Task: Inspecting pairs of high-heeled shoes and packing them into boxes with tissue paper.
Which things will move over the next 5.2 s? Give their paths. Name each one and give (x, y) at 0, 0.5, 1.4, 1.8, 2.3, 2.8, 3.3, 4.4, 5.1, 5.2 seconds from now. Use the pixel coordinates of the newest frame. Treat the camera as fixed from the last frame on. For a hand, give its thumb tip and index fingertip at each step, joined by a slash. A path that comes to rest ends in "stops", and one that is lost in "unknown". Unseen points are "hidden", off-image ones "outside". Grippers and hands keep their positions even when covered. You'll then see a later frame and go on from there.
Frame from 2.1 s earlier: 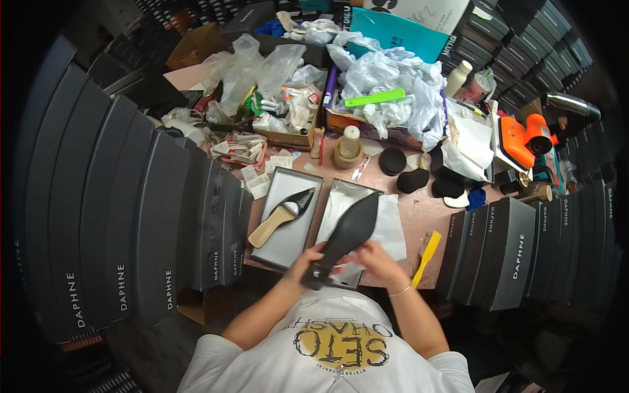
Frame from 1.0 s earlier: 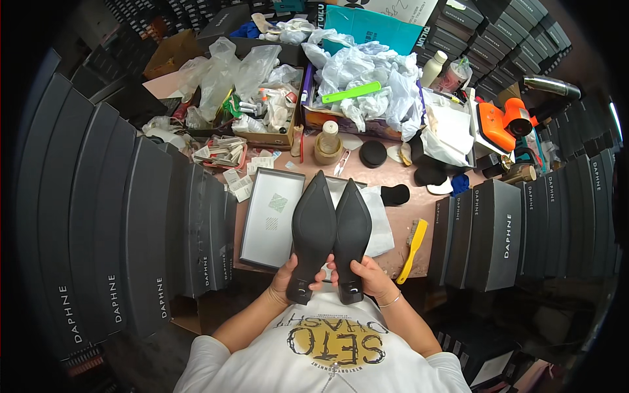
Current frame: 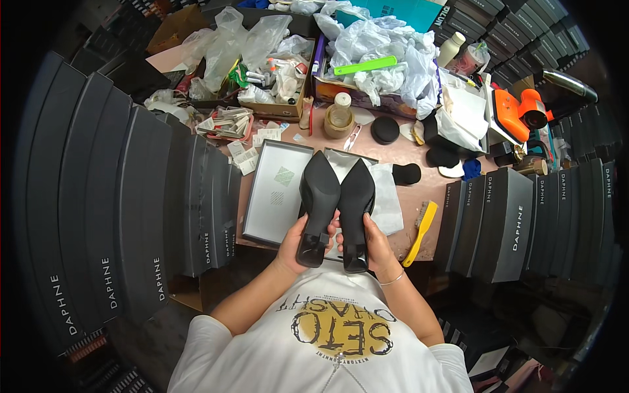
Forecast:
black pointed high-heeled mule: (356, 209) (356, 211) (340, 208) (346, 209) (346, 209) (334, 202) (332, 206) (350, 197) (417, 241) (417, 241)
black pointed high-heeled mule: (317, 206) (314, 209) (312, 217) (313, 217) (315, 215) (303, 213) (297, 210) (298, 196) (392, 206) (421, 225)
white translucent shoe bag: (384, 199) (384, 199) (384, 199) (384, 199) (384, 199) (384, 199) (384, 199) (384, 199) (384, 199) (405, 203)
left hand: (308, 211)/(335, 213) (308, 207)/(332, 210) (300, 214)/(317, 210) (297, 210)/(309, 208) (297, 209)/(309, 207) (286, 208)/(300, 205) (280, 208)/(298, 202) (298, 223)/(291, 210) (355, 226)/(360, 219) (376, 199)/(378, 188)
right hand: (367, 212)/(341, 215) (368, 211)/(342, 214) (357, 217)/(346, 207) (366, 204)/(348, 203) (368, 198)/(347, 201) (354, 195)/(337, 194) (351, 206)/(336, 203) (350, 247)/(349, 239) (368, 246)/(381, 221) (399, 254)/(403, 236)

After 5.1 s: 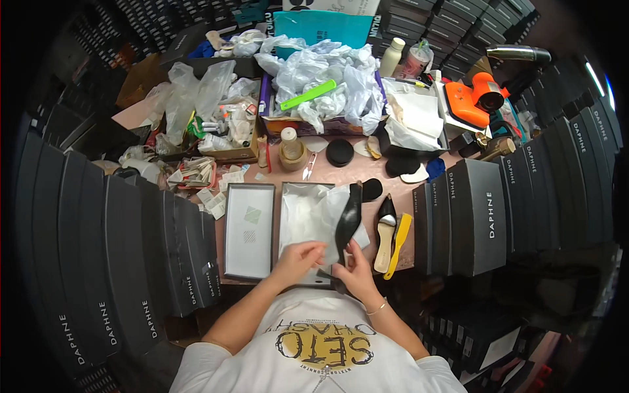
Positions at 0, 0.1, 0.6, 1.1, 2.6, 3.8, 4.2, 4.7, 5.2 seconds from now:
black pointed high-heeled mule: (348, 226) (380, 238) (392, 245) (311, 284) (316, 277) (319, 281) (352, 236) (339, 248) (390, 261)
white translucent shoe bag: (329, 216) (345, 224) (338, 227) (265, 226) (271, 267) (246, 265) (333, 247) (335, 254) (376, 266)
left hand: (319, 251)/(324, 244) (334, 222)/(335, 211) (318, 193)/(309, 206) (238, 200)/(236, 193) (268, 288)/(266, 289) (298, 266)/(301, 254) (347, 302)/(356, 298) (317, 260)/(317, 247) (352, 311)/(365, 275)
right hand: (337, 267)/(346, 241) (370, 269)/(371, 251) (395, 287)/(389, 270) (322, 306)/(313, 293) (314, 267)/(305, 265) (331, 273)/(304, 272) (338, 244)/(336, 235) (319, 264)/(319, 246) (390, 263)/(378, 255)

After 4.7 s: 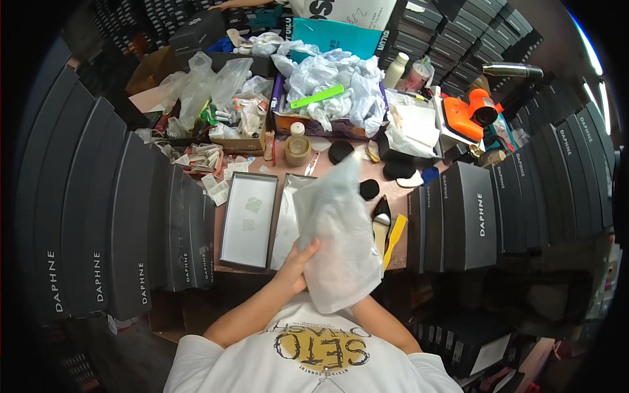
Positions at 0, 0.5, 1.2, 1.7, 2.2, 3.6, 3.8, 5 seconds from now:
black pointed high-heeled mule: (339, 236) (386, 254) (383, 255) (390, 248) (359, 230) (345, 203) (408, 217) (305, 231)
white translucent shoe bag: (337, 236) (374, 254) (371, 260) (378, 255) (347, 240) (338, 204) (402, 223) (300, 230)
white translucent shoe bag: (289, 216) (289, 216) (239, 187) (234, 201) stops
white ribbed tissue paper: hidden hidden (300, 223) (304, 222) (304, 219) (271, 224) (292, 212) (331, 221)
left hand: (318, 242)/(317, 235) (347, 300)/(362, 264) (224, 209)/(226, 203) (320, 253)/(316, 252) (284, 226)/(285, 225) (226, 222)/(224, 216) (237, 225)/(234, 221) (295, 261)/(292, 228)
right hand: (318, 251)/(320, 233) (385, 256)/(374, 248) (380, 260)/(374, 249) (387, 255)/(382, 245) (360, 245)/(351, 236) (325, 229)/(339, 215) (389, 229)/(401, 224) (292, 246)/(294, 225)

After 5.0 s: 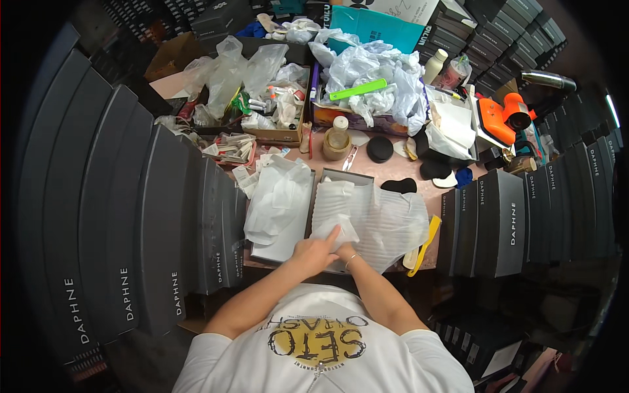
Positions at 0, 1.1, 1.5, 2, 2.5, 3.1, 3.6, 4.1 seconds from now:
black pointed high-heeled mule: (412, 257) (412, 257) (412, 257) (412, 257) (412, 257) (440, 230) (323, 253) (323, 263)
white translucent shoe bag: (337, 226) (339, 212) (330, 222) hidden hidden hidden hidden hidden
white translucent shoe bag: (277, 199) (277, 199) (277, 199) (277, 199) (279, 196) (286, 197) (306, 187) (304, 205)
white ribbed tissue paper: (374, 221) (333, 216) (332, 228) (364, 226) (368, 223) stops
left hand: (333, 260)/(334, 226) (284, 213)/(291, 219) (273, 251)/(273, 245) (343, 248)/(348, 224) (255, 238)/(259, 216) (277, 216)/(278, 206) (286, 222)/(285, 199) (280, 242)/(284, 239)
right hand: (325, 240)/(329, 219) (328, 219)/(329, 206) (327, 231)/(333, 223) (394, 232)/(389, 222) (382, 239)/(377, 233) (427, 255)/(433, 238) (336, 250)/(323, 235) (359, 257)/(341, 245)

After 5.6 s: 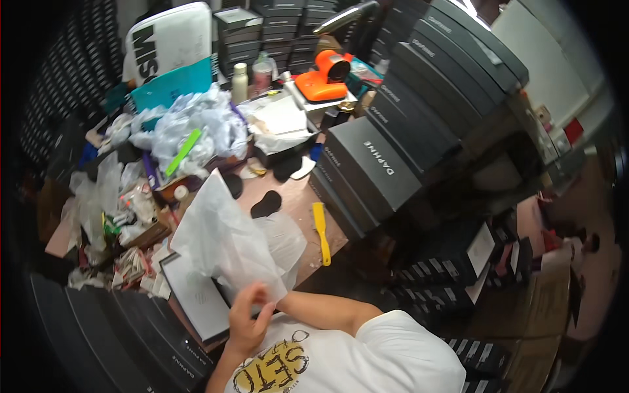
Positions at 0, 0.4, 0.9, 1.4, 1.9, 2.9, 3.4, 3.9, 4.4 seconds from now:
black pointed high-heeled mule: (239, 255) (174, 284) (238, 251) (238, 259) hidden hidden hidden hidden hidden
white translucent shoe bag: (224, 241) (172, 282) (237, 249) (238, 259) hidden hidden hidden hidden hidden
white ribbed tissue paper: (280, 241) (250, 263) (269, 244) (251, 250) (237, 267) hidden hidden hidden hidden
dark grey DAPHNE shoebox lid: (195, 295) (195, 295) (195, 295) (195, 294) (180, 287) (227, 249) (345, 149) (376, 135) (375, 141)
dark grey shoebox base: (241, 280) (241, 280) (241, 280) (241, 280) (241, 280) (258, 254) (398, 177) (422, 168) (406, 176)
left hand: (271, 307)/(260, 284) (190, 311)/(167, 291) (243, 264)/(236, 258) (216, 301)/(202, 295) (193, 328)/(199, 329) (216, 294)/(224, 279) (343, 217)/(348, 195) (370, 175)/(371, 164) (371, 157)/(360, 153)
right hand: (232, 308)/(221, 299) (255, 325)/(244, 319) (247, 279)/(250, 259) (261, 282)/(259, 254) (247, 301)/(231, 279) (267, 280)/(267, 241) (386, 266)/(381, 253) (425, 226)/(421, 220) (421, 228)/(415, 225)

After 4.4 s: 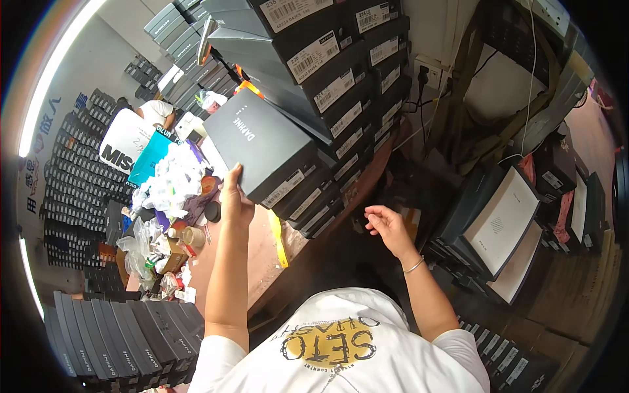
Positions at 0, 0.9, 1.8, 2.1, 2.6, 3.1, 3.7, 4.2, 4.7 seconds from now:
dark grey DAPHNE shoebox lid: (255, 140) (268, 149) (268, 149) (268, 149) (268, 149) (268, 149) hidden hidden hidden
dark grey shoebox base: (273, 172) (283, 184) stops
grey shoebox with white Ed Hardy logo: (336, 118) (336, 118) (332, 93) (328, 97) (340, 90) (453, 154) (246, 131) (258, 124) (262, 123)
stack of three grey shoeboxes: (295, 51) (295, 51) (284, 14) (276, 25) (257, 34) (293, 58) (290, 37) stops
left hand: (237, 166)/(243, 161) (240, 42)/(252, 65) (244, 41)/(253, 66) (217, 55)/(237, 70) (210, 63)/(239, 67) (255, 79)/(256, 87) (215, 160)/(191, 151) (218, 144)/(213, 131) (297, 281)/(297, 277)
right hand: (370, 216)/(365, 211) (364, 84)/(364, 78) (346, 96)/(355, 80) (347, 100)/(353, 83) (367, 115)/(373, 94) (550, 173)/(554, 166) (295, 179)/(306, 136) (324, 223)/(327, 195) (350, 233)/(346, 223)

